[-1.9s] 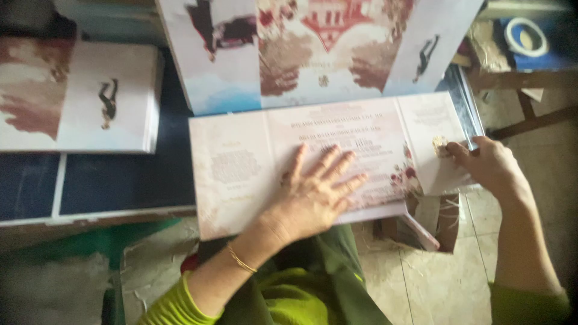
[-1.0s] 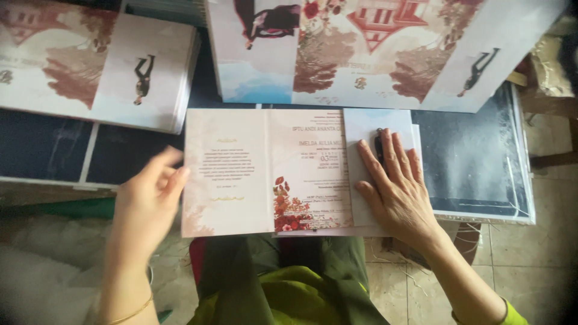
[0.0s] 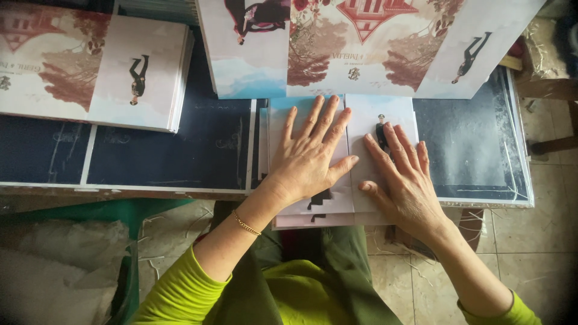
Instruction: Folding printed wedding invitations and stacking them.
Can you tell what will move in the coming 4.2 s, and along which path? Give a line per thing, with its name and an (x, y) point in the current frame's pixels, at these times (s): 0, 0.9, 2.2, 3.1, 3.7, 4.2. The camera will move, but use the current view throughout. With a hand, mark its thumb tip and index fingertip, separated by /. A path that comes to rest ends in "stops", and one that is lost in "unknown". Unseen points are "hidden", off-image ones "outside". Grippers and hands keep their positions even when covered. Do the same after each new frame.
tri-fold wedding invitation: (363, 45) (363, 45) (372, 42) (339, 166) (337, 171) (345, 173)
left hand: (352, 160)/(345, 108) (351, 162)/(348, 115) (327, 13)/outside (317, 224)/(333, 208) (215, 193)/(207, 170) (362, 183)/(347, 121)
right hand: (359, 185)/(370, 137) (352, 218)/(356, 174) (332, 230)/(345, 197) (475, 225)/(481, 213) (349, 235)/(353, 183) (348, 231)/(361, 181)

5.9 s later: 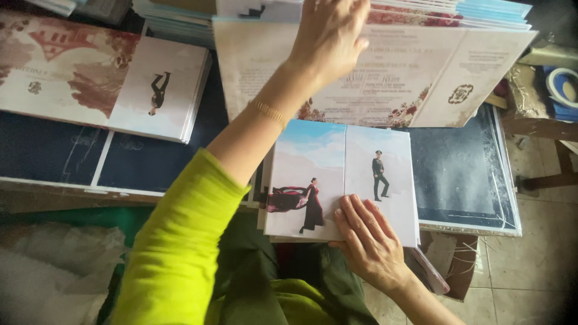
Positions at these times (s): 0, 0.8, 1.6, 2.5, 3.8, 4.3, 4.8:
tri-fold wedding invitation: hidden (352, 173) (340, 177) (337, 182) (340, 180) (337, 188) hidden
tri-fold wedding invitation: hidden (354, 67) (354, 67) (354, 67) (354, 67) (353, 67) (344, 177)
right hand: (330, 240)/(338, 208) (343, 245)/(353, 230) (346, 237)/(355, 189) (343, 239)/(351, 194) (335, 236)/(344, 203) (331, 240)/(341, 207) (366, 246)/(373, 230)

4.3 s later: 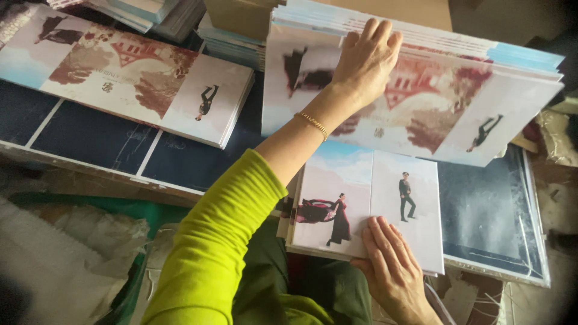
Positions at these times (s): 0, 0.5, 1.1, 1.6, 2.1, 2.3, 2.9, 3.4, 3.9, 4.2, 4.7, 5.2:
tri-fold wedding invitation: (397, 97) (381, 195) (379, 202) (375, 208) (382, 204) (382, 202) (378, 204) (377, 212) (367, 214) (366, 220) hidden hidden
tri-fold wedding invitation: hidden (403, 107) (403, 107) (403, 107) (403, 107) (403, 107) (403, 107) (403, 107) (381, 98) (384, 122) (365, 224) (360, 224)
left hand: (381, 68)/(393, 44) (354, 243)/(366, 230) (341, 249)/(366, 240) (250, 182)/(249, 172) (386, 207)/(388, 165) (390, 191)/(391, 149) (381, 158)/(381, 154) (386, 96)/(400, 66) (390, 48)/(399, 15) (417, 68)/(437, 48) (382, 165)/(365, 151) (375, 166)/(362, 147)
right hand: (353, 258)/(368, 227) (385, 271)/(394, 256) (377, 266)/(399, 218) (371, 267)/(383, 224) (373, 268)/(397, 220) (372, 268)/(395, 218) (368, 270)/(389, 222) (352, 262)/(367, 230) (350, 260)/(364, 231) (348, 258)/(363, 229) unknown

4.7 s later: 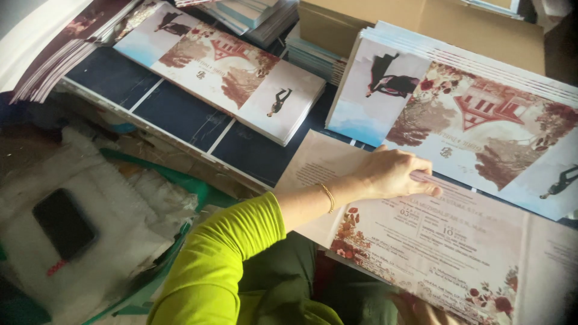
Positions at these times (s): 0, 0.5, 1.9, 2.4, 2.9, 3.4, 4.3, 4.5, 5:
tri-fold wedding invitation: (429, 239) (419, 243) (439, 227) (435, 227) (433, 226) (427, 224) (442, 222) (440, 224) (441, 231)
left hand: (443, 196)/(426, 181) (434, 198)/(421, 178) (428, 223)/(436, 178) (425, 218)/(436, 179) (424, 217)/(434, 179) (425, 217)/(430, 180) (445, 195)/(431, 177) (439, 200)/(433, 182) (436, 196)/(434, 181)

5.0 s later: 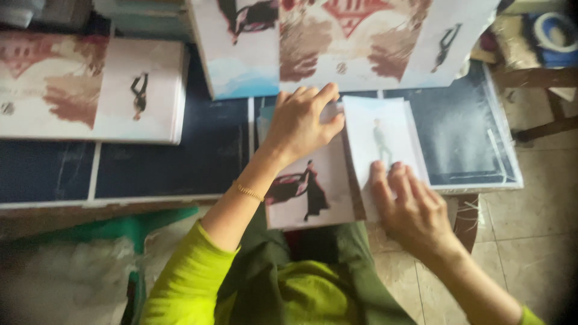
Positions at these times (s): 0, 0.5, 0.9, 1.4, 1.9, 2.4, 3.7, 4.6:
tri-fold wedding invitation: (348, 43) (348, 43) (348, 43) (350, 30) (346, 143) (344, 158) (348, 159) (350, 152)
left hand: (340, 115)/(332, 99) (341, 120)/(329, 106) (340, 117)/(329, 105) (314, 0)/outside (336, 189)/(331, 183) (321, 216)/(341, 196) (361, 181)/(344, 100) (357, 184)/(347, 117)
right hand: (385, 185)/(381, 161) (352, 225)/(373, 166) (342, 227)/(337, 184) (342, 232)/(337, 190) (350, 223)/(353, 199) (461, 204)/(464, 200) (361, 217)/(369, 168) (361, 217)/(370, 166)

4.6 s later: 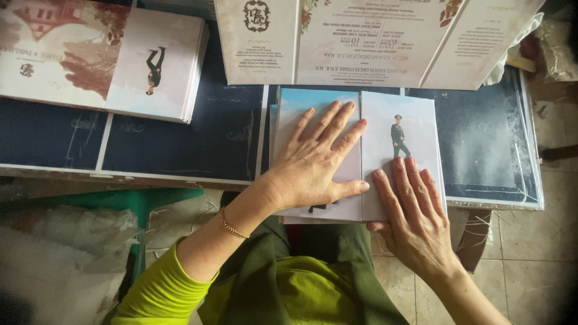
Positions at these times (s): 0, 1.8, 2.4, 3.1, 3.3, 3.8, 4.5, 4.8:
tri-fold wedding invitation: (360, 156) (350, 166) hidden hidden hidden hidden hidden hidden
tri-fold wedding invitation: (372, 42) (318, 27) (308, 153) (323, 167) (327, 167) (336, 156) (332, 159) (340, 164)
left hand: (364, 189)/(361, 119) outside (363, 206)/(377, 216) (253, 266)/(260, 248) (182, 234)/(150, 172) (336, 176)/(331, 121) (337, 181)/(335, 133) (342, 184)/(343, 140)
right hand: (364, 224)/(379, 172) (328, 234)/(346, 201) (432, 229)/(435, 219) (340, 248)/(350, 178) (341, 242)/(350, 180) (345, 226)/(360, 170) (356, 235)/(358, 173) (415, 179)/(445, 143)

